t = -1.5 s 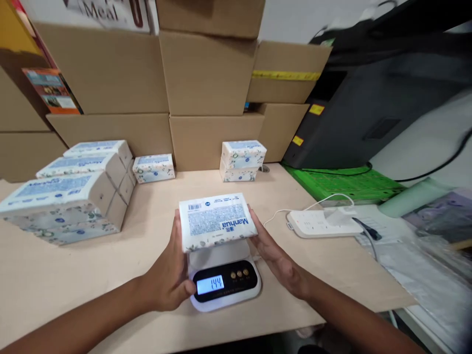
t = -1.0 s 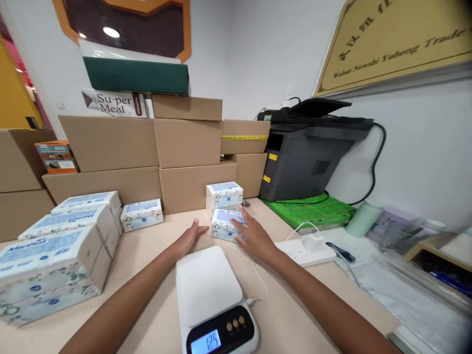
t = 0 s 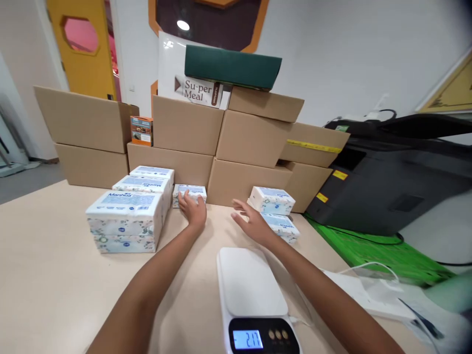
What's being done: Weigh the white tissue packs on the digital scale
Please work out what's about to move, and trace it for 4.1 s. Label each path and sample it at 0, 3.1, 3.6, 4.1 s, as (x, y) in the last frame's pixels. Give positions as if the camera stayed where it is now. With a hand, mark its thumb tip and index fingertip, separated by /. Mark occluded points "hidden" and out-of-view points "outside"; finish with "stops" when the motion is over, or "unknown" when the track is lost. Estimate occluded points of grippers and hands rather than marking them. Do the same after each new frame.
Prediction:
white Manhua tissue pack: (190, 196) (263, 260) stops
right hand: (231, 212)/(230, 201) (278, 285)/(284, 244) (301, 289)/(297, 244) (308, 284)/(301, 243)

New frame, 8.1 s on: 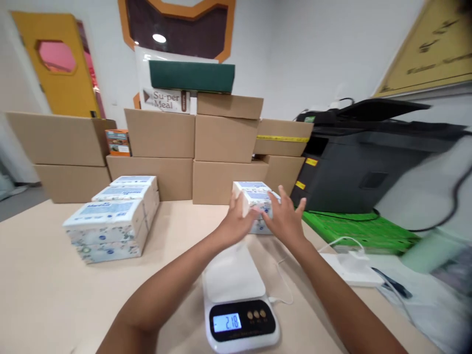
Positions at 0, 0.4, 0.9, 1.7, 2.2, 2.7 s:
white Manhua tissue pack: (258, 201) (267, 209) stops
white Manhua tissue pack: (105, 223) (105, 223) (105, 223) (142, 253) (173, 258) (248, 258)
white Manhua tissue pack: (112, 250) (112, 250) (112, 250) (133, 314) (169, 334) outside
left hand: (261, 207)/(243, 193) (21, 215)/(41, 191) (61, 222)/(87, 230) (116, 248)/(141, 247) (124, 230)/(157, 228) unknown
right hand: (263, 209)/(265, 194) (202, 206)/(216, 189) unknown

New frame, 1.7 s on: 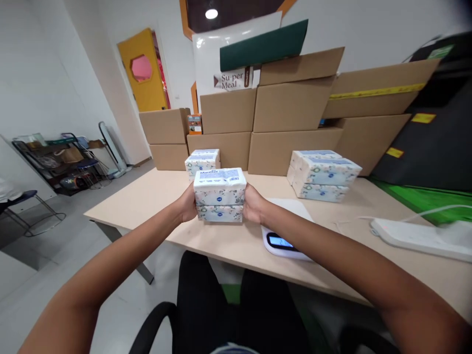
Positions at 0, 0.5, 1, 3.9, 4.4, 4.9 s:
white Manhua tissue pack: (220, 187) (239, 195) (301, 202) (285, 198) (289, 200) (334, 199)
white Manhua tissue pack: (221, 211) (242, 222) stops
left hand: (207, 180)/(219, 183) (210, 171)/(227, 175) unknown

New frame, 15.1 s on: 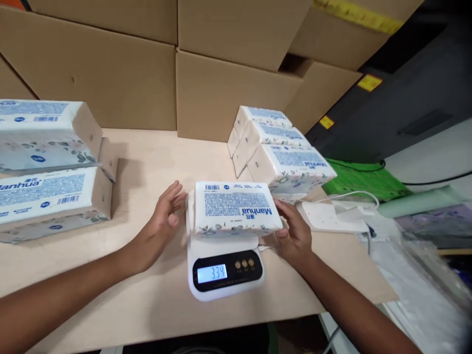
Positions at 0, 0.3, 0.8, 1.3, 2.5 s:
left hand: (171, 213)/(179, 184) (178, 213)/(187, 189) (184, 213)/(193, 191) (180, 210)/(193, 191) (188, 217)/(191, 190)
right hand: (276, 233)/(269, 202) (277, 230)/(258, 208) (279, 227)/(249, 214) (276, 230)/(247, 211) (278, 229)/(255, 207)

